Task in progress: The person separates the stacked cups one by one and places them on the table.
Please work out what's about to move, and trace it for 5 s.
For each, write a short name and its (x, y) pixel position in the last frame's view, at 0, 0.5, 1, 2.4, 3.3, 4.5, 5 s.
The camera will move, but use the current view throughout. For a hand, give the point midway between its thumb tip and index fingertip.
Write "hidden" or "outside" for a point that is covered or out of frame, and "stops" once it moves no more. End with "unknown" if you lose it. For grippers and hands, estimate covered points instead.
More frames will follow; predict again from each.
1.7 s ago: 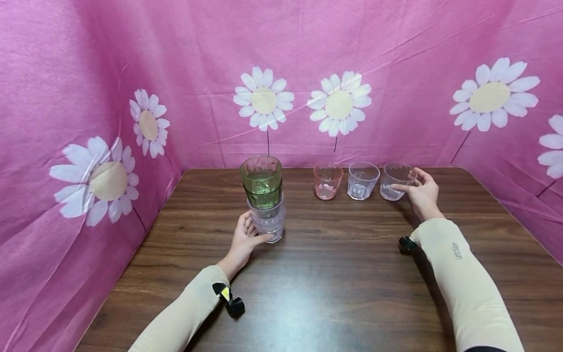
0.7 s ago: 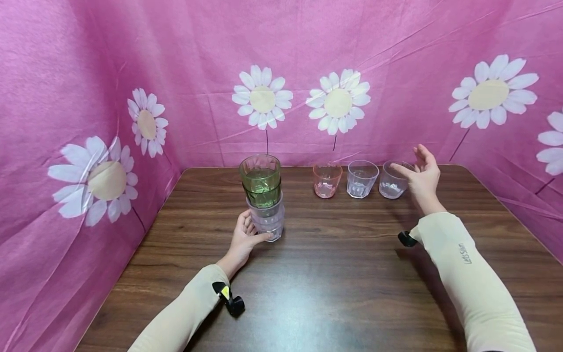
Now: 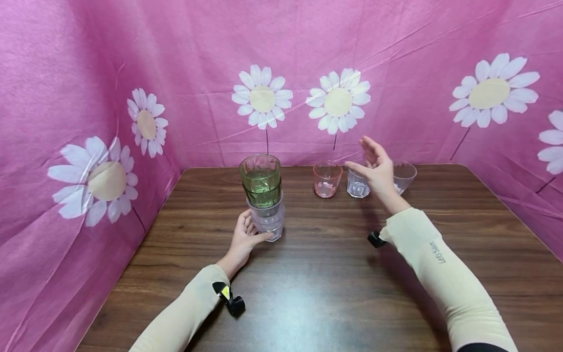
green translucent cup: (261, 179) (261, 179) (261, 179) (260, 178) (264, 168) (291, 156) (308, 165)
right hand: (364, 149) (325, 157) (289, 163) (269, 169) (275, 159) (307, 147) (324, 157)

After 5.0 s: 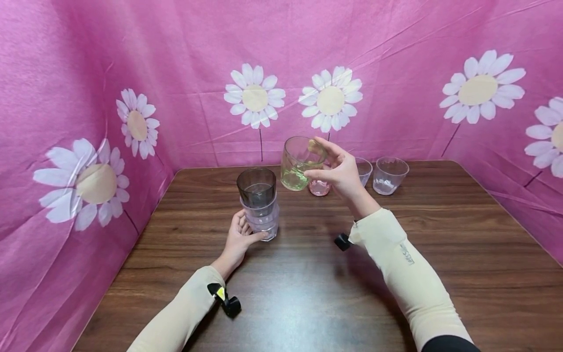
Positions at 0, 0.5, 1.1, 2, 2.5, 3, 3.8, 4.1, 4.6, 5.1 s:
green translucent cup: (302, 163) (308, 180) (319, 196) (362, 202) (395, 205) (421, 202) (433, 188) (430, 182) (424, 178) (424, 176)
right hand: (317, 155) (323, 173) (331, 190) (376, 197) (411, 199) (439, 196) (450, 178) (446, 173) (441, 169) (441, 169)

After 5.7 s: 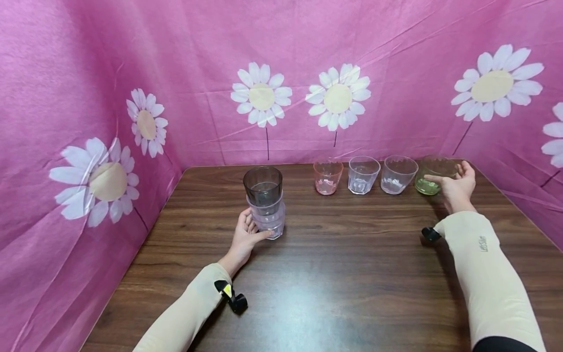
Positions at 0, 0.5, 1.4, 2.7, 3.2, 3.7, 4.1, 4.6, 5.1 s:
dark gray translucent cup: (264, 189) (264, 189) (264, 189) (264, 189) (264, 189) (265, 185) (269, 175) (289, 164) (311, 177)
right hand: (455, 167) (455, 165) (381, 169) (277, 179) (272, 185) (274, 179) (280, 170) (302, 159) (324, 172)

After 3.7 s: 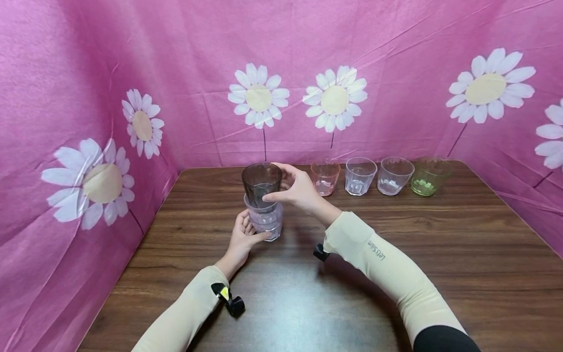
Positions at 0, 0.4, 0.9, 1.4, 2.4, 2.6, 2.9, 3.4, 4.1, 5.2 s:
dark gray translucent cup: (262, 186) (266, 177) (287, 165) (308, 178) (331, 201) stops
right hand: (272, 181) (278, 171) (300, 161) (322, 173) (342, 199) (343, 201) (343, 202) (343, 202) (334, 181) (273, 199)

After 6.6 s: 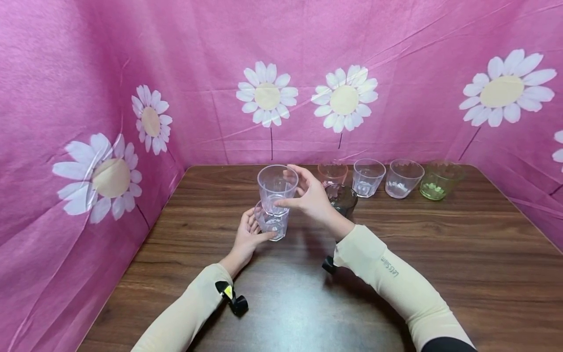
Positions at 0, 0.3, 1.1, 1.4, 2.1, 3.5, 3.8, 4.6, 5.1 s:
clear plastic cup: (277, 190) (287, 184) (338, 178) (356, 176) (384, 187) (384, 206) stops
clear plastic cup: (273, 222) (273, 222) (273, 222) (273, 222) (273, 222) (273, 222) (273, 219) (272, 217) (287, 213)
left hand: (271, 223) (271, 223) (271, 224) (271, 224) (272, 224) (272, 224) (271, 224) (272, 220) (286, 216)
right hand: (288, 184) (298, 180) (351, 173) (369, 171) (397, 182) (399, 204) (400, 203) (430, 196) (437, 188)

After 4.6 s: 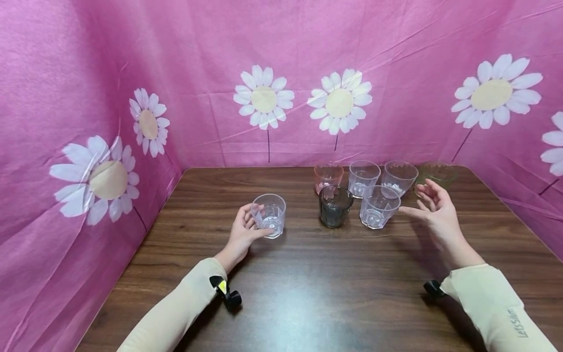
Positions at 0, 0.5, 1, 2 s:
clear plastic cup: (269, 216) (283, 212) (308, 222) (346, 247)
left hand: (269, 221) (283, 217) (307, 225) (345, 252)
right hand: (423, 196) (430, 188) (433, 188) (413, 188)

